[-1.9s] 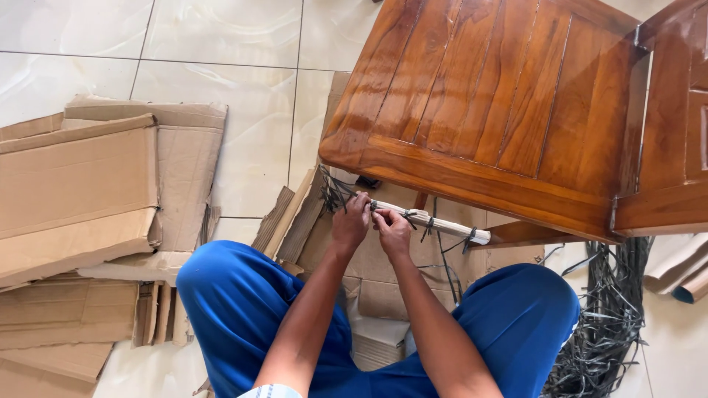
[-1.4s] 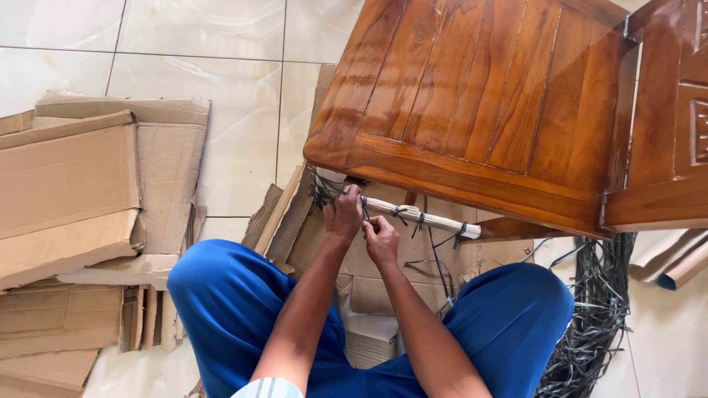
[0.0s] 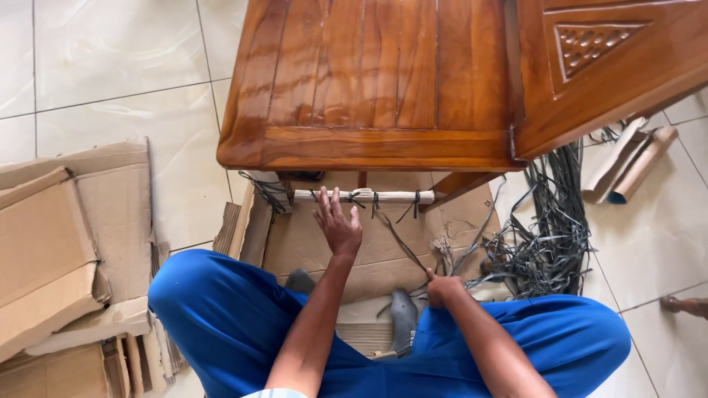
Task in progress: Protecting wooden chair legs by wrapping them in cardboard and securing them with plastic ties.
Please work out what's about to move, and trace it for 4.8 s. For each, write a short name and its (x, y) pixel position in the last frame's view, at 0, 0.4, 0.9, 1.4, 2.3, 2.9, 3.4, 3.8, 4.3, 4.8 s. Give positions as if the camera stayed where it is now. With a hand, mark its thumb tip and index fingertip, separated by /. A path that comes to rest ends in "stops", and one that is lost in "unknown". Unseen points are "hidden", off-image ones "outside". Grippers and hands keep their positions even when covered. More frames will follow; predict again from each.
varnished wooden chair: (393, 83) (393, 83) (386, 94) (367, 82) (363, 51) (363, 73) (352, 98) stops
black plastic tie: (407, 248) (405, 250) (398, 255) (398, 255) (398, 255) (398, 255) (398, 255) (432, 243) (416, 241) (420, 241)
left hand: (355, 210)/(337, 188) (361, 211)/(343, 190) (339, 198)/(286, 192) (319, 162)/(272, 143) (255, 94)/(236, 55) (263, 101)/(240, 70) (354, 237)/(354, 231) (389, 284)/(401, 265) (378, 301)/(378, 302) (328, 271)/(329, 267)
right hand: (433, 301)/(432, 284) (449, 325)/(454, 319) (488, 196)/(473, 202) (455, 183)/(476, 157) (392, 168)/(413, 149) (393, 202)/(398, 170) (418, 277)/(413, 248) (460, 295)/(465, 288) (426, 278)/(434, 275) (354, 284)/(354, 278)

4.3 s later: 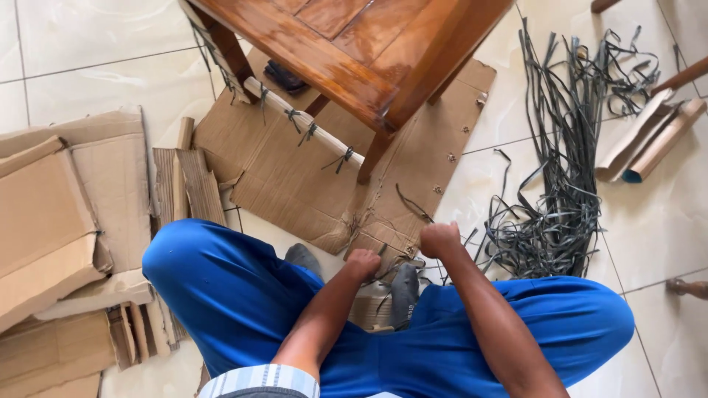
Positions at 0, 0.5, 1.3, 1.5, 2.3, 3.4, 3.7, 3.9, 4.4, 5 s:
curled cardboard strip: (204, 190) (204, 190) (197, 230) (167, 188) (311, 185) (355, 174) (358, 171) (358, 169) (361, 164) (357, 169)
left hand: (373, 267)/(373, 267) (323, 234)/(324, 230) (223, 255)/(214, 250) (216, 239)/(198, 231) (318, 211)/(301, 197) (365, 168)/(348, 152) (356, 165)/(348, 144) (352, 162)/(356, 142) (380, 168)/(344, 139) (380, 208)/(375, 206)
right hand: (421, 243)/(429, 241) (349, 246)/(350, 242) (334, 254)/(335, 250) (332, 252)/(333, 248) (331, 197)/(330, 186) (377, 172)/(384, 157) (357, 175)/(380, 148) (359, 176)/(378, 150) (368, 185)/(381, 153) (434, 205)/(434, 201)

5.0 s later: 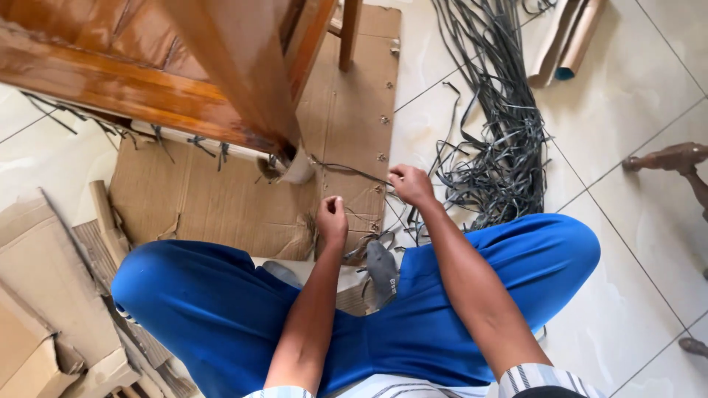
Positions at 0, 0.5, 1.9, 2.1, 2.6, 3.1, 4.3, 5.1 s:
curled cardboard strip: (298, 175) (286, 238) (293, 173) (292, 177) (297, 182) (299, 188) (293, 195) (295, 189)
black plastic tie: hidden (450, 175) (351, 201) (336, 222) (324, 142) (310, 175) (269, 210) (295, 191)
left hand: (341, 199)/(337, 198) (337, 204)/(328, 210) (311, 176)/(275, 173) (311, 180)/(272, 173) (311, 184)/(284, 169) (311, 193)/(287, 168) (249, 212)/(259, 211) (281, 203)/(288, 203)
right hand: (390, 177)/(390, 172) (455, 178)/(460, 168) (363, 199)/(353, 188) (341, 225)/(340, 222) (326, 153)/(326, 153) (285, 198)/(294, 163) (284, 195)/(300, 177) (292, 194)/(319, 168)

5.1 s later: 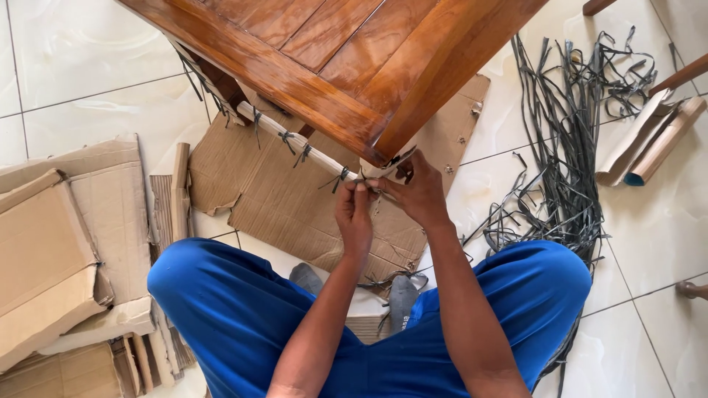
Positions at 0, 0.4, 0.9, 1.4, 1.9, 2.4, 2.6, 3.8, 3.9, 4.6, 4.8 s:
black plastic tie: (374, 179) (373, 182) (373, 192) (374, 186) (380, 189) (378, 193) (376, 195) (366, 186) stops
left hand: (358, 185)/(364, 188) (364, 184)/(372, 192) (375, 211)/(386, 221) (367, 195)/(375, 192) (379, 190)/(381, 197) (379, 188)/(381, 196) (379, 191)/(379, 200) (375, 199)/(376, 200) (375, 197)/(378, 198) (368, 201)/(370, 191) (357, 183)/(357, 184)
right hand: (371, 180)/(399, 167) (375, 183)/(393, 186) (378, 180)/(377, 197) (378, 189)/(379, 196) (392, 189)/(396, 211) (380, 207)/(386, 218) (382, 217)/(385, 214) (371, 196)/(365, 189) (372, 193)/(367, 187) (381, 193)/(367, 185) (379, 189)/(370, 187)

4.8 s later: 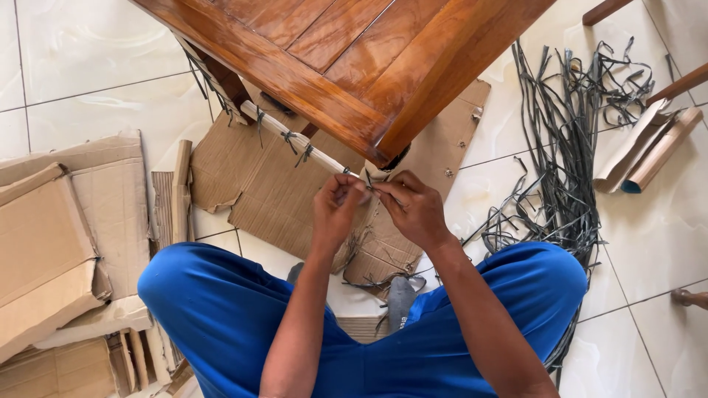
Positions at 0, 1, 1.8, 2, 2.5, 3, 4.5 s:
black plastic tie: (370, 186) (370, 193) (389, 176) (383, 178) (380, 178) (370, 178) (376, 187)
left hand: (360, 183)/(360, 184) (351, 177)/(359, 165) (393, 175)/(368, 164) (385, 183)/(368, 164) (367, 147)/(368, 160) (362, 180)/(362, 175) (378, 187)/(375, 192)
right hand: (382, 189)/(374, 187) (383, 206)/(384, 202) (399, 178)/(396, 160) (377, 188)/(390, 161) (372, 182)/(389, 176) (372, 174)/(394, 157) (376, 203)/(378, 206)

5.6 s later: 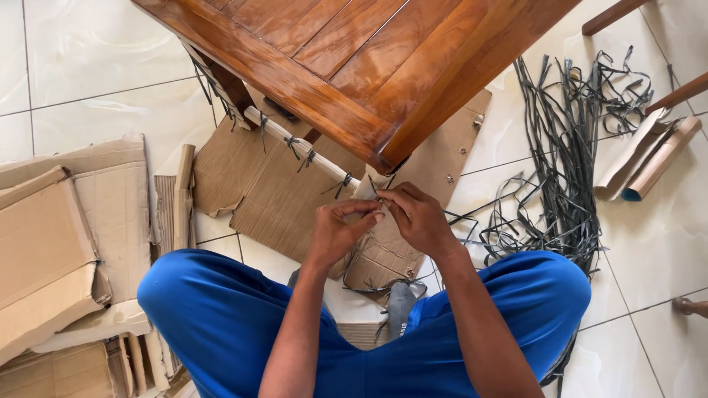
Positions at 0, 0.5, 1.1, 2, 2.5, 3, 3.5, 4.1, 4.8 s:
black plastic tie: (377, 197) (376, 193) (374, 194) (376, 187) (382, 185) (387, 184) (382, 191) stops
left hand: (380, 217)/(380, 209) (370, 190)/(373, 194) (372, 207)/(375, 197) (359, 196)/(359, 203) (369, 197)/(372, 204) (388, 200)/(382, 190) (379, 194)/(367, 183) (381, 190)/(384, 188) (376, 193)/(380, 192)
right hand: (392, 199)/(377, 195) (382, 198)/(377, 199) (382, 199)/(375, 197) (398, 176)/(397, 179) (398, 180)/(393, 180) (400, 188)/(394, 188) (396, 205)/(384, 194) (390, 201)/(384, 204) (394, 196)/(383, 197)

